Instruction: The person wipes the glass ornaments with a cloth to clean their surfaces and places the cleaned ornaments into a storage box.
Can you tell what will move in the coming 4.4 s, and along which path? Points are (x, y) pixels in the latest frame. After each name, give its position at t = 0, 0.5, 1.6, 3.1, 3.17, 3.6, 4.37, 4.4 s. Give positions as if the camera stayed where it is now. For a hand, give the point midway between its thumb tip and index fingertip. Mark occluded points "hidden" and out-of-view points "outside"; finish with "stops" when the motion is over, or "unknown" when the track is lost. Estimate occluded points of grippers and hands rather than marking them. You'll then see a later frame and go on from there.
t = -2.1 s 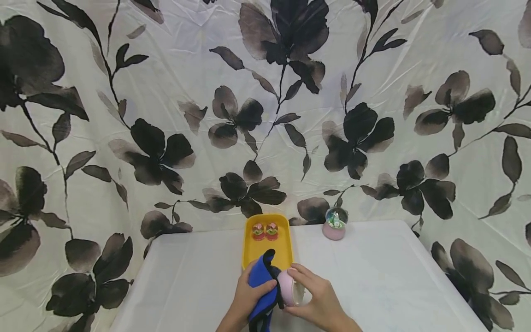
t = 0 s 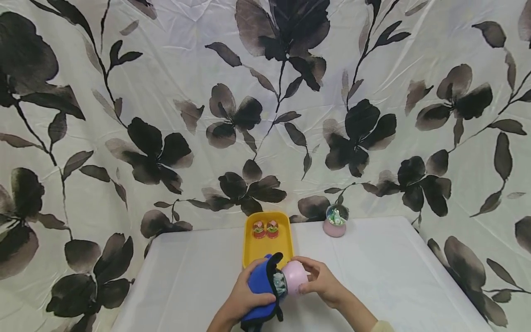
left hand: (265, 269) (257, 259) (271, 269) (269, 273) (269, 272) (259, 255) (262, 257) (263, 258)

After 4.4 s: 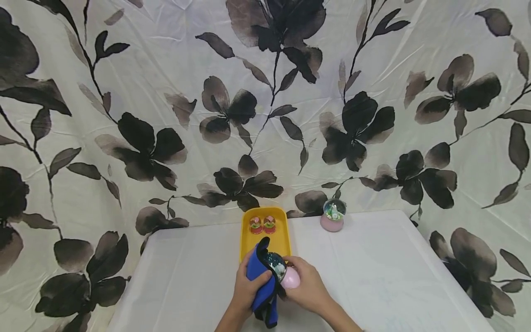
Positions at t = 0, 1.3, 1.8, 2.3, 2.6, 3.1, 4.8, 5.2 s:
blue cloth with black trim: (262, 281) (269, 293) (265, 290) (264, 290) (257, 294) (262, 290) stops
glass snow globe with pink base: (282, 271) (289, 270) (286, 279) (290, 279) (281, 280) (289, 283) stops
left hand: (258, 255) (256, 259) (261, 263) (267, 266) (261, 270) (266, 274) (265, 277) (268, 284)
right hand: (272, 270) (287, 263) (282, 279) (282, 274) (279, 280) stops

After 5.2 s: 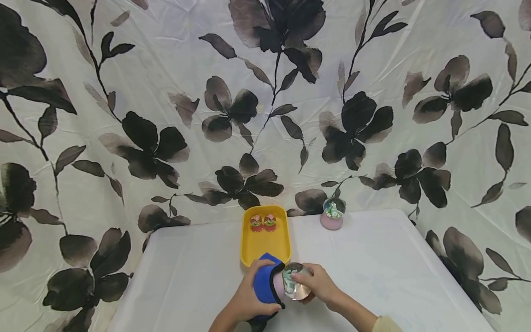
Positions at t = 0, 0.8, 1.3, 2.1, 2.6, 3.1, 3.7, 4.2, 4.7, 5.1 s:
blue cloth with black trim: (265, 286) (269, 287) (265, 288) (261, 287) (258, 287) (259, 284) (254, 287) (265, 288) (261, 296) (262, 299)
glass snow globe with pink base: (291, 282) (294, 276) (292, 281) (288, 284) (282, 278) (287, 276) (292, 281) (291, 277) (289, 277) (295, 243)
left hand: (269, 280) (275, 279) (270, 280) (266, 274) (261, 268) (263, 267) (244, 257) (270, 271) (259, 268) (255, 272)
right hand: (282, 276) (282, 266) (283, 278) (278, 278) (276, 274) (284, 272) (288, 276) (283, 273) (284, 263) (289, 233)

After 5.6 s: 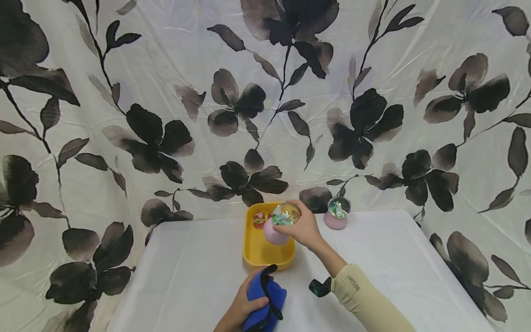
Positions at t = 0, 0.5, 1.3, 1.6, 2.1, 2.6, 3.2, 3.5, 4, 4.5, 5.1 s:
glass snow globe with pink base: (281, 223) (268, 221) (264, 225) stops
right hand: (273, 213) (259, 212) (253, 216) (252, 218) (250, 222) (252, 221) (264, 211) (284, 204) (320, 200) (332, 213) (327, 219)

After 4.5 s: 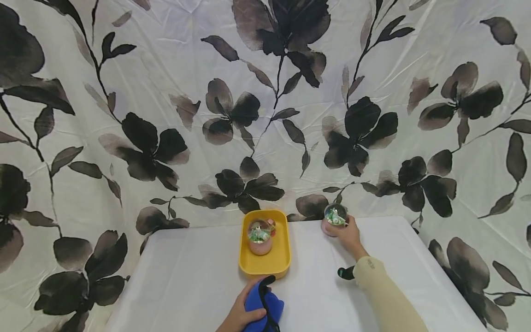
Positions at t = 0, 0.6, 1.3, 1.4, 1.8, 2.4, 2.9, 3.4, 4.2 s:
blue cloth with black trim: (263, 307) (265, 301) (264, 306) (264, 306) (262, 301) (260, 295) (257, 282) (262, 290) (261, 291)
glass snow globe with pink base: (334, 219) (334, 221) (349, 221) (350, 221) (346, 225) (328, 247) (299, 288) (291, 289) (282, 284)
left hand: (259, 288) (260, 287) (258, 288) (258, 287) (254, 280) (252, 264) (244, 250) (261, 261) (257, 261)
right hand: (328, 220) (324, 225) (336, 226) (338, 227) (339, 230) (322, 252) (295, 286) (285, 287) (283, 288)

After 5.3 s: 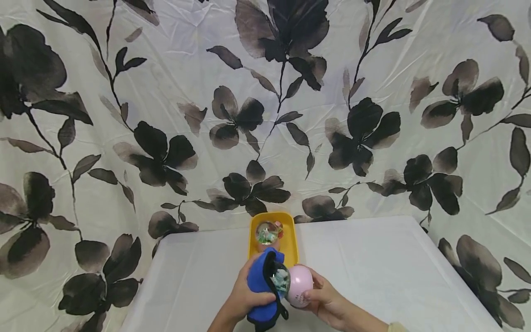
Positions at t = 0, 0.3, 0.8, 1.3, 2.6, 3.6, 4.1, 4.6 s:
blue cloth with black trim: (265, 287) (271, 282) (277, 292) (268, 284) (268, 289) (274, 294) (267, 290) (268, 288)
glass snow globe with pink base: (290, 284) (293, 278) (300, 280) (291, 274) (293, 279) (294, 281) (291, 290) (288, 295)
left hand: (265, 266) (271, 261) (282, 275) (265, 256) (271, 266) (276, 276) (268, 270) (270, 274)
right hand: (288, 272) (291, 278) (294, 279) (289, 268) (290, 274) (287, 278) (288, 283) (280, 296)

